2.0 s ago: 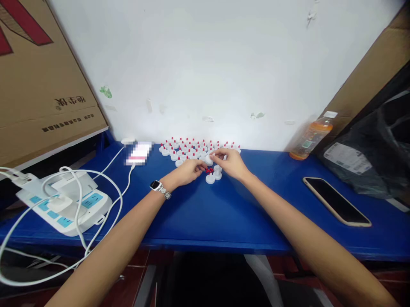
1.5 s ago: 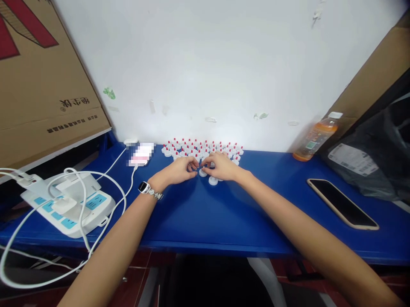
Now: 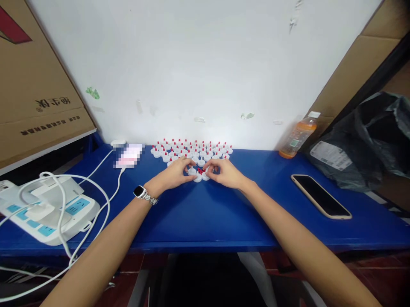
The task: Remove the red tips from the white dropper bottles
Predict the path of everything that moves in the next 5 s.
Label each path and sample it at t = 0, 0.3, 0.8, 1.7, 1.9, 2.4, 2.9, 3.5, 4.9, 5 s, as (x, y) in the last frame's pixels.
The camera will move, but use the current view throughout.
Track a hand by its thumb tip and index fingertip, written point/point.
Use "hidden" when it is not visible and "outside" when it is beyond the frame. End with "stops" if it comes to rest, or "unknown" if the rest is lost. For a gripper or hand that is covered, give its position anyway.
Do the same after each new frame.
white dropper cap: hidden hidden (195, 160) (201, 159) (203, 160) (205, 157) (205, 160) (208, 160) hidden hidden
left hand: (199, 177)/(196, 168) (195, 172)/(193, 164) (178, 158)/(180, 159) (197, 155)/(193, 161) (200, 158)/(196, 164) (198, 149)/(197, 161) (204, 156)/(199, 165) (202, 161)/(201, 164) (188, 150)/(185, 152) (191, 150)/(188, 153)
right hand: (209, 174)/(204, 171) (216, 165)/(211, 162) (196, 155)/(196, 155) (197, 157)/(195, 157) (201, 162)/(198, 157) (205, 157)/(199, 157) (204, 163)/(202, 154) (208, 157)/(208, 156) (189, 163)/(188, 154) (193, 163)/(192, 154)

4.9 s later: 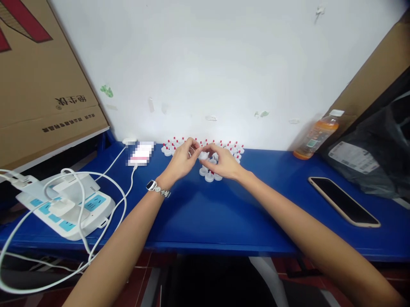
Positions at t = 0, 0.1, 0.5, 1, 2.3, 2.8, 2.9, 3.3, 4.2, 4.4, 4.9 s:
white dropper cap: (204, 156) (208, 156) (221, 162) (226, 161) (227, 162) (232, 152) (234, 153) (232, 154) hidden hidden hidden
left hand: (202, 148)/(199, 151) (206, 149)/(202, 152) (218, 155)/(212, 164) (222, 156)/(215, 164) (225, 157)/(219, 165) (215, 153)/(210, 160) (218, 163)/(216, 164) (216, 157)/(214, 156) (211, 156)/(210, 158) (210, 156)/(209, 158) (211, 153)/(210, 153)
right hand: (202, 162)/(202, 153) (207, 162)/(205, 153) (220, 167)/(217, 162) (224, 155)/(222, 162) (224, 150)/(226, 162) (230, 153)/(229, 151) (230, 156)/(228, 153) (230, 154)/(229, 153) (219, 158)/(218, 157) (220, 159)/(219, 161) (222, 151)/(222, 151)

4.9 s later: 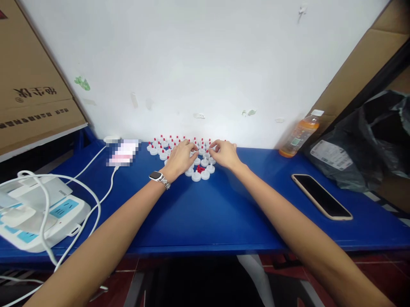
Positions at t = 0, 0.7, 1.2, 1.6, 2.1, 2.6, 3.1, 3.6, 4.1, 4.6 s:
white dropper cap: hidden (208, 154) (208, 151) (207, 150) (211, 155) (216, 152) (212, 154) hidden hidden hidden
left hand: (198, 152)/(198, 152) (204, 153)/(199, 156) (204, 148)/(201, 155) (201, 140)/(199, 154) (207, 156)/(202, 163) (190, 141)/(186, 151) (198, 161)/(198, 162) (206, 159)/(207, 162) (204, 156)/(205, 158) (203, 154)/(203, 156)
right hand: (209, 150)/(209, 150) (207, 155)/(203, 152) (205, 153)/(202, 147) (206, 151)/(200, 148) (202, 161)/(210, 151) (214, 154)/(209, 150) (208, 154)/(207, 153) (211, 152)/(210, 153) (210, 152)/(209, 154) (209, 159)/(207, 161)

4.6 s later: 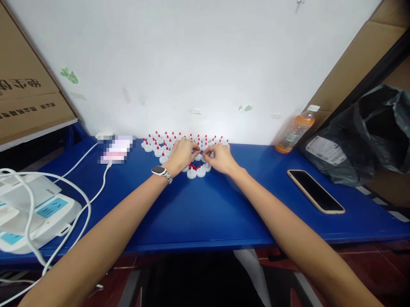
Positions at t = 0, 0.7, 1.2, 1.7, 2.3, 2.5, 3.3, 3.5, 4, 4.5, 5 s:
white dropper cap: hidden hidden (206, 147) (207, 148) (218, 148) (218, 149) hidden hidden hidden hidden hidden
white dropper cap: hidden hidden hidden hidden hidden hidden (200, 149) (200, 148) (204, 150) (205, 146) (211, 146)
left hand: (198, 151)/(199, 153) (199, 149)/(198, 151) (192, 149)/(192, 152) (203, 150)/(200, 153) (190, 133)/(188, 148) (197, 155)/(193, 159) (193, 153)/(194, 156) (194, 152)/(193, 156) (200, 148)/(196, 151) (202, 143)/(199, 154) (199, 156)/(197, 159)
right hand: (205, 156)/(203, 158) (205, 157)/(203, 159) (204, 146)/(208, 145) (204, 152)/(201, 146) (213, 150)/(211, 146) (216, 149)/(214, 147) (197, 146)/(200, 146) (198, 144)/(199, 145) (202, 152)/(202, 149) (204, 150)/(199, 145) (210, 146)/(208, 143)

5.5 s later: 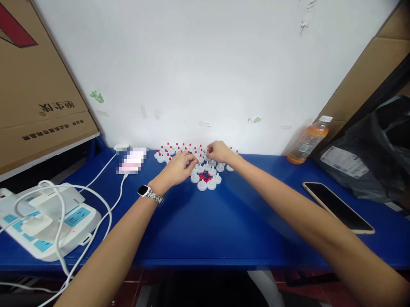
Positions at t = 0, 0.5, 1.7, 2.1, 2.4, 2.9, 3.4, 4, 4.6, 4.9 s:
white dropper cap: hidden (204, 158) (219, 162) (225, 160) (208, 162) hidden hidden hidden hidden hidden
white dropper cap: hidden hidden hidden hidden hidden hidden (196, 153) (216, 165) (215, 161) (227, 157)
left hand: (198, 161)/(199, 166) (196, 162)/(196, 166) (217, 160)/(213, 168) (210, 168)/(207, 171) (200, 160)/(200, 165) (191, 159)/(190, 163) (190, 159)/(191, 164) (212, 164)/(210, 169) (204, 150)/(202, 164) (205, 161)/(202, 166)
right hand: (210, 155)/(208, 155) (200, 158)/(202, 155) (218, 164)/(215, 160) (222, 160)/(221, 158) (211, 158)/(209, 159) (203, 158)/(203, 158) (198, 150)/(198, 150) (214, 167)/(213, 163) (219, 161)/(211, 159) (226, 158)/(224, 154)

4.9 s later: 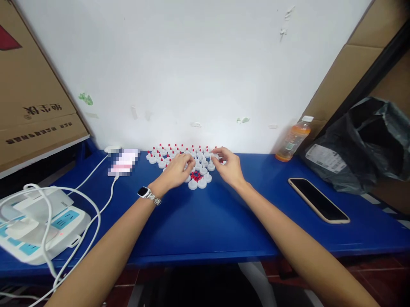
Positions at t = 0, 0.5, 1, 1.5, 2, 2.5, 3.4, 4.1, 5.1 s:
white dropper cap: hidden hidden hidden (182, 157) (203, 162) (204, 158) (215, 171) hidden hidden
left hand: (194, 162)/(192, 167) (184, 161)/(184, 166) (176, 160)/(176, 165) (174, 158)/(175, 163) (200, 163)/(196, 165) (200, 154)/(200, 164) (198, 166)/(198, 169) (193, 162)/(193, 168) (191, 152)/(189, 162)
right hand: (214, 158)/(212, 154) (194, 152)/(192, 152) (189, 158)/(187, 154) (183, 153)/(183, 153) (202, 165)/(199, 161) (203, 162)/(196, 155) (217, 172)/(216, 172) (213, 158)/(213, 159) (212, 162)/(210, 158)

